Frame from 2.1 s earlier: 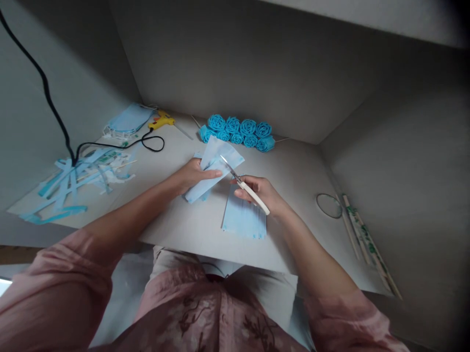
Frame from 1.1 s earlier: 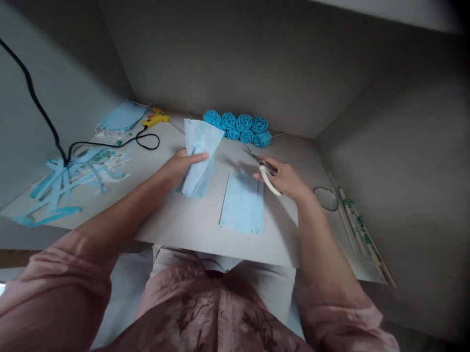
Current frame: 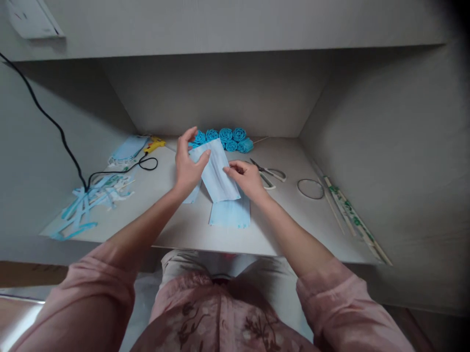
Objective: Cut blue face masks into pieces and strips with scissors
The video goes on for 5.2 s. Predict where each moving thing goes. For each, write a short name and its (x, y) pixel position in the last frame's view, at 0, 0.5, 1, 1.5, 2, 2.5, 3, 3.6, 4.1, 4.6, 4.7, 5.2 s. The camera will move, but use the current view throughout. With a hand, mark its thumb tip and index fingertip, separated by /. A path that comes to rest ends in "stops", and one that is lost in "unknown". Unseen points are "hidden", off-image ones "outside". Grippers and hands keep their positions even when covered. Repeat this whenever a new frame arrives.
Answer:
blue face mask piece: (217, 170) (221, 180) (221, 182) (221, 184) (221, 183) (237, 162) (235, 164) (227, 184) (231, 200) hidden hidden hidden
blue face mask piece: (192, 195) (192, 195) (192, 195) (192, 195) (192, 195) (192, 195) (192, 195) (192, 195) (192, 195) (188, 185) (189, 182) (201, 176)
left hand: (215, 152)/(205, 137) (218, 161)/(217, 162) (221, 164)/(218, 164) (221, 162)/(219, 169) (217, 159)/(213, 163) (172, 146)/(173, 148) unknown
right hand: (224, 168)/(224, 168) (225, 169)/(223, 172) (226, 170)/(226, 175) (225, 171)/(226, 176) (225, 172)/(226, 176) (241, 158)/(240, 162) (239, 159)/(238, 163) (238, 175)/(238, 161) (241, 174)/(243, 175) (198, 173)/(203, 172) (197, 168)/(202, 168) (234, 159)/(236, 165)

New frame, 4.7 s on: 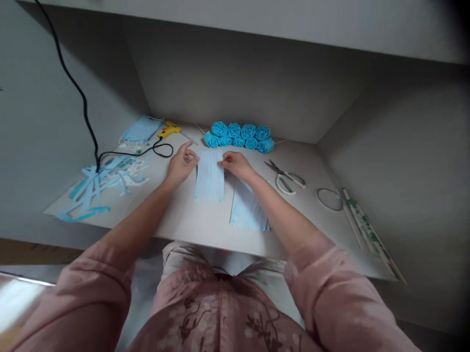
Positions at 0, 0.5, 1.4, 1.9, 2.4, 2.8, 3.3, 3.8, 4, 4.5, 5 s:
white-handled scissors: (283, 177) (283, 177) (301, 169) (268, 174) (268, 177) (267, 177) (281, 172) (285, 177) (291, 180) stops
blue face mask piece: (210, 176) (233, 174) (259, 160) (246, 159) (247, 163) (246, 164) (235, 154) (245, 161) (251, 165) (252, 179) (253, 194)
left hand: (198, 159)/(192, 143) (227, 179)/(228, 177) (254, 166)/(245, 165) (245, 165)/(239, 166) (248, 171)/(242, 172) (247, 171)/(241, 171) (236, 158)/(234, 159) (247, 168)/(244, 167) (252, 172)/(249, 170) (245, 166)/(245, 152) (251, 176)/(248, 177)
right hand: (218, 163)/(223, 163) (264, 159)/(262, 165) (286, 171)/(280, 163) (257, 180)/(250, 174) (260, 183)/(249, 178) (262, 183)/(250, 180) (279, 176)/(283, 166) (283, 173)/(286, 175) (264, 171)/(259, 171) (252, 179)/(254, 185) (251, 182)/(253, 188)

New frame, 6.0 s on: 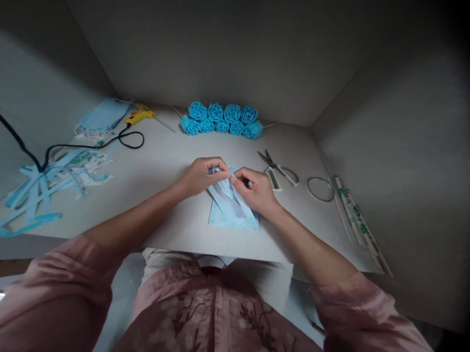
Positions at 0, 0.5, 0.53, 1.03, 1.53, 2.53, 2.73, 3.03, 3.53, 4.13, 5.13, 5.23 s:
blue face mask piece: (229, 196) (228, 188) (228, 188) (235, 177) (238, 190) stops
thin white nose-wire strip: hidden hidden hidden (184, 128) (193, 139) (208, 160) (210, 165) (197, 175) (192, 182) (191, 180) stops
left hand: (230, 173)/(226, 175) (222, 160)/(221, 163) (220, 157)/(219, 160) (191, 127)/(186, 133) (181, 150)/(174, 148) (212, 162)/(216, 157) (214, 169)/(215, 166) (200, 178)/(203, 178) (195, 183)/(199, 185) stops
right hand: (232, 178)/(235, 185) (230, 177)/(236, 184) (230, 177)/(236, 185) (242, 168)/(241, 174) (248, 167)/(245, 168) (230, 166)/(225, 158) (214, 162)/(213, 156) (196, 169)/(197, 168) (191, 171)/(197, 170) (196, 165)/(195, 168) (197, 164)/(202, 162) (197, 163)/(203, 162)

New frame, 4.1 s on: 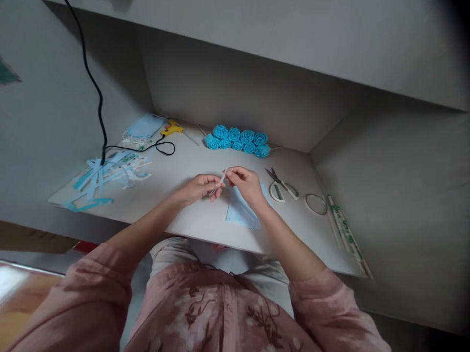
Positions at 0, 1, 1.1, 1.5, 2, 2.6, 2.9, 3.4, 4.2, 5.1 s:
left hand: (222, 185)/(223, 188) (225, 184)/(223, 189) (225, 184)/(223, 189) (224, 182)/(223, 188) (223, 182)/(223, 188) (224, 183)/(225, 188) (224, 184)/(225, 189) (223, 183)/(227, 188) (223, 188)/(220, 196) (219, 189)/(215, 196)
right hand: (226, 172)/(224, 174) (229, 171)/(230, 171) (229, 170)/(230, 171) (230, 168)/(230, 169) (229, 170)/(228, 168) (227, 171)/(227, 167) (229, 173)/(228, 168) (230, 173)/(230, 170) (225, 176)/(224, 179) (222, 179)/(218, 182)

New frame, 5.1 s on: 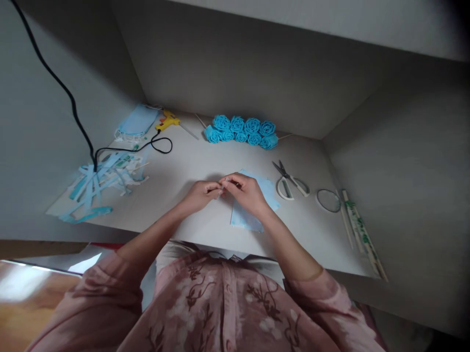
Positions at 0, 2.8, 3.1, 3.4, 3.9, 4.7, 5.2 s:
blue face mask piece: (262, 194) (262, 194) (262, 194) (253, 193) (268, 165) (229, 178) hidden
stack of blue mask pieces: (244, 215) (244, 215) (244, 215) (244, 215) (237, 189) (236, 198) (224, 188)
left hand: (221, 191)/(218, 199) (222, 187)/(224, 190) (227, 192)/(228, 194) (249, 230)/(252, 229) (235, 222)/(240, 217) (228, 179)/(222, 162) (206, 175)/(203, 167)

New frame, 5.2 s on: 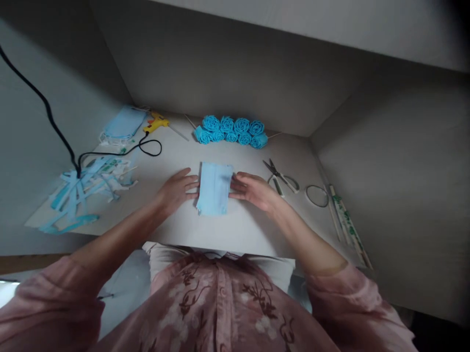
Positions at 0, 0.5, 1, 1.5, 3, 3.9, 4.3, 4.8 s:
stack of blue mask pieces: (215, 189) (218, 176) (232, 163) (220, 159) (223, 162) (226, 161) (233, 167) (232, 172)
left hand: (197, 177)/(193, 168) (213, 174)/(206, 157) (230, 179)/(227, 171) (222, 166)/(224, 164) (219, 163)/(225, 169) (222, 167)/(222, 165) (230, 180)/(226, 173) (227, 176)/(229, 166)
right hand: (236, 175)/(238, 175) (221, 179)/(221, 177) (231, 176)/(231, 170) (235, 175)/(244, 160) (250, 171)/(239, 173) (233, 169)/(231, 165) (232, 175)/(233, 172) (230, 178)/(226, 171)

